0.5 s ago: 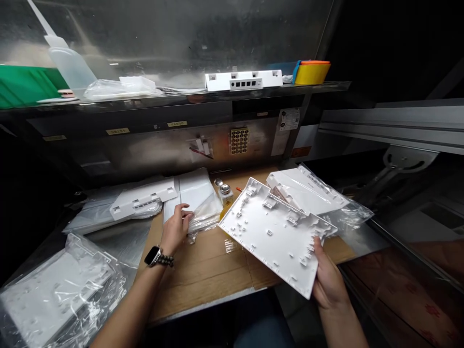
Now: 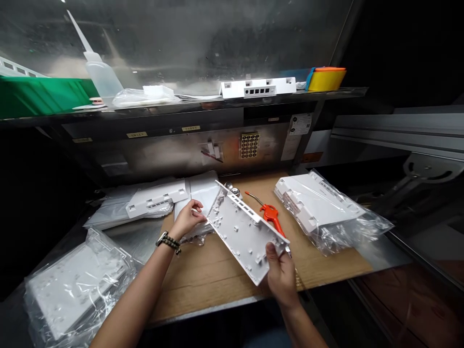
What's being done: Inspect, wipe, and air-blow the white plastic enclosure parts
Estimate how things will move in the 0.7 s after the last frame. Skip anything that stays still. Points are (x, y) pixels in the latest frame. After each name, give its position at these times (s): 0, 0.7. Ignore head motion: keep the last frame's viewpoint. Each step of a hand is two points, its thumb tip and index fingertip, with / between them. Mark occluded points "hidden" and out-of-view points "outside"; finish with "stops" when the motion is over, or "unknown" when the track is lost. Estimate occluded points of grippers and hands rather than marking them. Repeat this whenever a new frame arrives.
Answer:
left hand: (207, 213)/(204, 208) (203, 201)/(208, 188)
right hand: (268, 243)/(259, 240) (256, 247)/(249, 243)

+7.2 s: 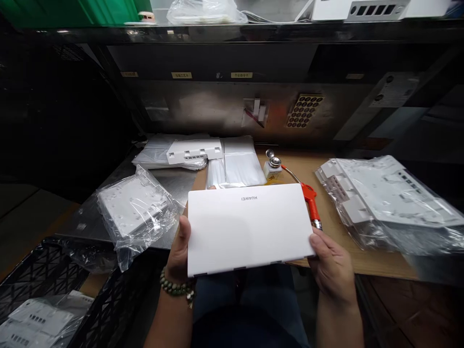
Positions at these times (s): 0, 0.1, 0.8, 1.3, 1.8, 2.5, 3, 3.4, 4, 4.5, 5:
white plastic enclosure cover: (249, 228) (254, 226) (256, 222) (260, 227) (259, 229) (263, 226) (260, 231) (260, 231) (259, 229) (224, 220) (211, 210)
left hand: (183, 208)/(213, 195) (211, 221)/(212, 198) (220, 221)/(206, 196) (201, 213)/(200, 200) (201, 213)/(203, 201) (212, 216)/(204, 197) (221, 238)/(197, 201) (221, 236)/(197, 202) (221, 228)/(199, 200) (199, 219)/(187, 204) (173, 214)/(172, 203)
right hand: (310, 236)/(303, 224) (312, 233)/(307, 223) (312, 233)/(311, 224) (320, 233)/(317, 226) (319, 232)/(316, 227) (324, 236)/(323, 229) (320, 234)/(321, 230) (321, 234)/(322, 230) (316, 232)/(317, 227) (297, 201)/(287, 199) (277, 199)/(277, 201)

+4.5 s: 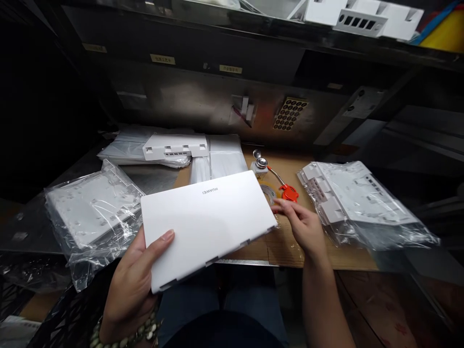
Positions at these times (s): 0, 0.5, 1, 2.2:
white plastic enclosure cover: (207, 225) (193, 216) (188, 227) (209, 230)
small white wipe pad: hidden hidden (269, 180) (217, 264)
left hand: (178, 226)/(165, 207) (144, 222)/(146, 207) (142, 237)/(149, 213) (207, 277)/(208, 236)
right hand: (282, 203)/(272, 201) (262, 200)/(261, 202) (265, 183)/(266, 181) (214, 262)/(214, 268)

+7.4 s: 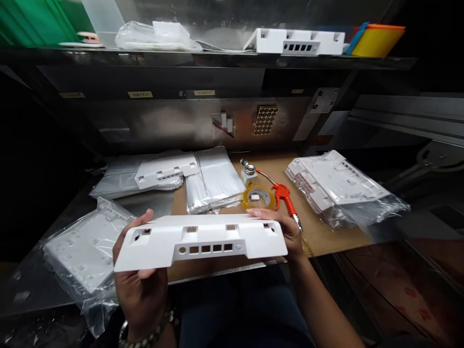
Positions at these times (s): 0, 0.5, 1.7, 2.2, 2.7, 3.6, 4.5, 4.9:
white plastic enclosure cover: (202, 242) (236, 233) (180, 245) (180, 249) (178, 249) (183, 253) (188, 251) (190, 249)
small white wipe pad: (254, 197) (254, 197) (254, 195) (251, 168) (245, 186) (228, 225) (234, 222) (221, 240)
right hand: (262, 228)/(257, 215) (273, 227)/(271, 213) (254, 195)/(258, 196) (252, 167)/(250, 169) (249, 189)/(247, 187) (230, 227)/(227, 228) (235, 223)/(233, 224) (225, 236)/(225, 240)

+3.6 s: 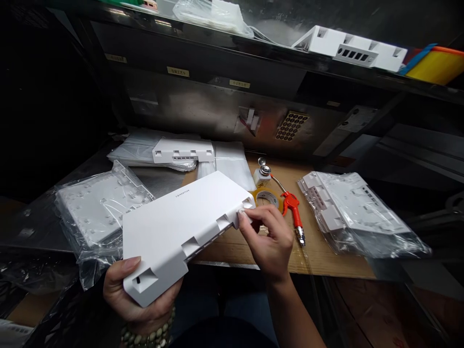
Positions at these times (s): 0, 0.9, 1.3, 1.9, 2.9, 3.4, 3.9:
white plastic enclosure cover: (186, 232) (190, 231) (192, 230) (205, 229) (198, 231) (192, 234) (191, 235)
small white wipe pad: (240, 215) (245, 214) (231, 228) (203, 246) (264, 248) (275, 239) (270, 221)
left hand: (144, 255)/(141, 225) (152, 255)/(143, 219) (153, 246)/(148, 217) (160, 240)/(163, 220) (136, 226)/(159, 212) (128, 230)/(151, 214) (129, 232)/(156, 216)
right hand: (240, 218)/(238, 218) (245, 215)/(243, 216) (234, 226)/(233, 229) (211, 246)/(206, 247) (264, 250)/(267, 254) (274, 240)/(273, 242) (265, 227)/(270, 218)

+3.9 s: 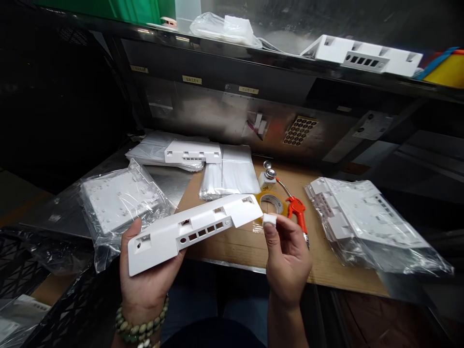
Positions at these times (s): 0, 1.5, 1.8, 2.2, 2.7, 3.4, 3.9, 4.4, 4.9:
white plastic enclosure cover: (194, 230) (212, 226) (216, 228) (221, 235) (237, 233) (230, 224) (218, 213) (214, 213) (192, 218)
small white wipe pad: (270, 219) (277, 219) (278, 219) (284, 221) (302, 218) (304, 216) (191, 267) (209, 251) (279, 217)
left hand: (140, 221)/(164, 209) (131, 233)/(165, 206) (141, 235)/(178, 206) (189, 237)/(189, 217) (207, 249)/(206, 237) (193, 203)/(215, 196) (199, 197)/(219, 193) (193, 198)/(211, 191) (156, 202)/(178, 187)
right hand: (265, 226)/(271, 217) (281, 213)/(273, 213) (278, 213)/(272, 214) (288, 218)/(279, 219) (307, 218)/(299, 221) (308, 219)/(307, 214) (201, 269)/(196, 267) (210, 259)/(207, 259) (278, 218)/(277, 219)

